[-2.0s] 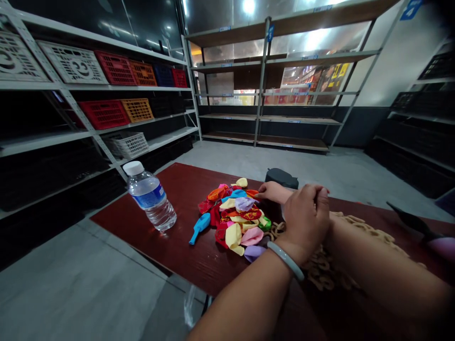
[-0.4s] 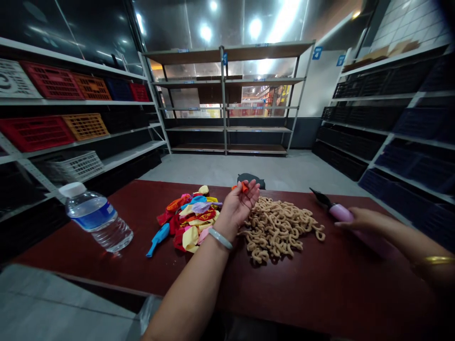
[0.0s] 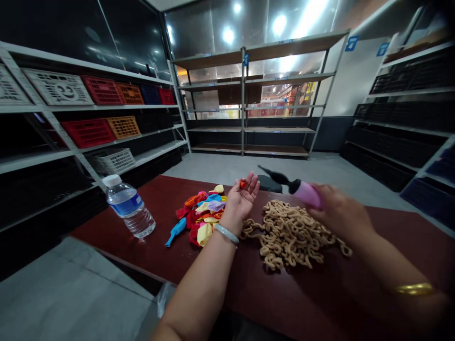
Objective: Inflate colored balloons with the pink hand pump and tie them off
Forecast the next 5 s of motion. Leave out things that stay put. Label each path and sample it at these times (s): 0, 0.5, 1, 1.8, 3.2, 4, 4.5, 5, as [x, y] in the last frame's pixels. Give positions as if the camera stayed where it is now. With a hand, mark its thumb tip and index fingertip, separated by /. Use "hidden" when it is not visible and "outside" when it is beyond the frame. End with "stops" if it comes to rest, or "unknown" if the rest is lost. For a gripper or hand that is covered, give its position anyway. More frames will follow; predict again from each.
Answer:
orange balloon: [242, 184] [243, 186] [243, 190] [240, 201] [209, 186] [214, 181] [226, 187] [206, 180]
pink hand pump with black nozzle: [313, 196] [298, 210] [300, 211] [298, 217] [321, 215] [313, 222] [312, 224] [324, 219]
left hand: [239, 179]/[244, 182] [240, 180]/[246, 183] [253, 181]/[256, 186] [250, 183]/[256, 199] [228, 174]/[238, 191] [240, 176]/[249, 195] [255, 184]/[263, 201] [235, 171]/[243, 188]
right hand: [310, 203]/[312, 184] [296, 220]/[293, 200] [296, 221]/[294, 200] [288, 225]/[283, 202] [309, 221]/[306, 209] [287, 224]/[287, 202] [285, 227]/[287, 213] [299, 225]/[297, 208]

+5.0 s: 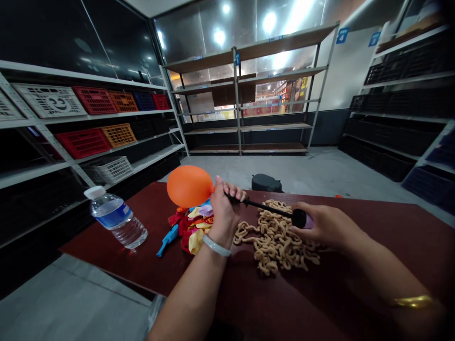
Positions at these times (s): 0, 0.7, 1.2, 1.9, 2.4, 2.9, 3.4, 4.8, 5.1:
orange balloon: [190, 187] [224, 190] [206, 190] [187, 185] [222, 194] [187, 184] [216, 192] [183, 180] [191, 180]
pink hand pump with black nozzle: [311, 223] [301, 229] [310, 226] [313, 219] [303, 227] [313, 217] [299, 227] [307, 219] [311, 219]
left hand: [221, 175]/[229, 193] [255, 189]/[262, 207] [235, 183]/[242, 198] [224, 176]/[232, 192] [256, 190]/[266, 208] [220, 177]/[232, 194] [255, 191]/[266, 210] [232, 179]/[239, 196] [231, 180]/[239, 195]
right hand: [292, 227]/[290, 209] [279, 230]/[277, 209] [289, 228]/[291, 210] [293, 223]/[293, 203] [280, 227]/[282, 208] [293, 220]/[294, 201] [279, 225]/[281, 207] [287, 222]/[288, 203] [291, 220]/[293, 205]

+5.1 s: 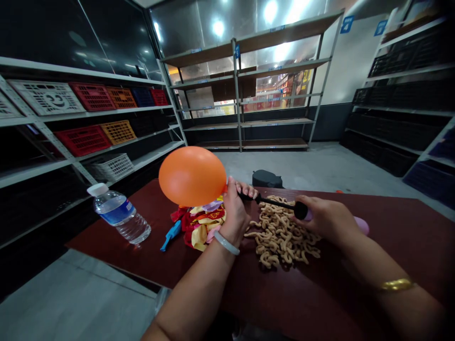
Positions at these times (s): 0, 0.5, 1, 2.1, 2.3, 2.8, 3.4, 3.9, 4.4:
orange balloon: [193, 176] [215, 183] [187, 177] [205, 181] [217, 179] [166, 183] [213, 183] [176, 182] [211, 181]
pink hand pump with black nozzle: [313, 214] [300, 222] [309, 219] [306, 219] [302, 222] [312, 212] [301, 223] [316, 212] [301, 221]
left hand: [233, 176]/[240, 191] [258, 185]/[265, 203] [229, 176]/[239, 193] [246, 179]/[253, 196] [260, 186]/[269, 204] [222, 172]/[232, 189] [263, 187]/[270, 205] [226, 173]/[235, 190] [260, 186]/[270, 206]
right hand: [293, 215]/[295, 200] [280, 222]/[280, 201] unknown

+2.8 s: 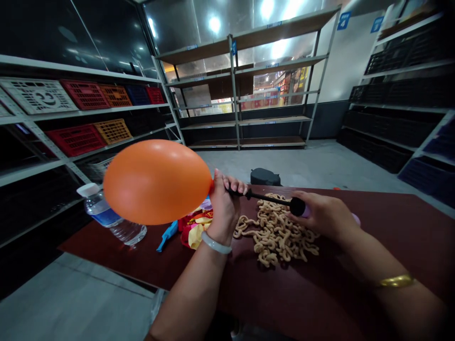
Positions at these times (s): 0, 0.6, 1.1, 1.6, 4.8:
orange balloon: [158, 182] [209, 181] [169, 181] [206, 179] [317, 149]
pink hand pump with black nozzle: [310, 209] [299, 220] [314, 209] [298, 219] [385, 231]
left hand: [217, 169]/[228, 186] [260, 184]/[267, 203] [222, 170]/[231, 188] [257, 183]/[267, 204] [307, 216]/[312, 221]
right hand: [289, 212]/[290, 195] [277, 219]/[278, 200] [291, 211]/[293, 194] [277, 219]/[278, 199] [292, 202]/[291, 208]

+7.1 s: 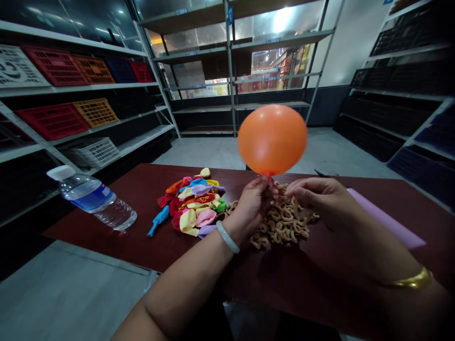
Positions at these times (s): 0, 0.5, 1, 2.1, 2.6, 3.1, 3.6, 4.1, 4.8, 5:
orange balloon: [272, 140] [313, 157] [290, 161] [293, 170] [261, 149] [285, 131] [277, 155] [274, 153] [268, 150] [272, 150]
piece of beige cord: [282, 193] [283, 201] [277, 196] [257, 181] [257, 180] [260, 180] [260, 182] [267, 194] [274, 187] [275, 188]
left hand: [268, 174]/[271, 186] [283, 185]/[284, 194] [279, 185]/[279, 192] [271, 186]/[266, 189] [264, 175]/[254, 179] [260, 173]/[255, 178] [262, 172]/[266, 183] [272, 186]/[276, 192] [274, 179]/[279, 192] [275, 179]/[280, 191]
right hand: [293, 190]/[288, 195] [294, 177]/[291, 183] [271, 178]/[275, 184] [243, 159]/[241, 157] [263, 188]/[265, 193] [263, 180]/[263, 184] [266, 190]/[260, 190] [274, 187]/[274, 184] [279, 179]/[280, 180] [281, 180]/[280, 179]

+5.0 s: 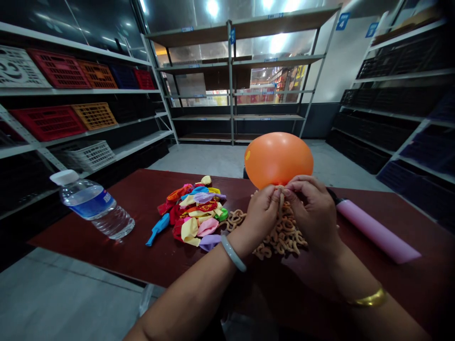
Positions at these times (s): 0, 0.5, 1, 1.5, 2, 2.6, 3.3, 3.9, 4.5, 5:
orange balloon: [279, 161] [282, 157] [275, 162] [275, 160] [282, 156] [277, 155] [284, 148] [280, 151] [279, 155] [267, 154]
piece of beige cord: [282, 198] [277, 196] [281, 199] [283, 201] [282, 200] [283, 200] [285, 195] [286, 198] [293, 201] [275, 194]
left hand: [282, 190]/[286, 201] [277, 187]/[282, 198] [282, 193]/[285, 203] [286, 195]/[286, 204] [283, 192]/[283, 201] [284, 196]/[283, 205] [283, 193]/[284, 200] [284, 193]/[283, 203] [292, 198]/[289, 209] [276, 192]/[278, 195]
right hand: [287, 190]/[286, 189] [287, 196]/[279, 192] [284, 195]/[284, 190] [287, 193]/[289, 192] [286, 195]/[286, 196] [287, 196]/[288, 195] [289, 196]/[290, 193] [292, 194]/[290, 189] [308, 184]/[308, 187] [275, 190]/[277, 192]

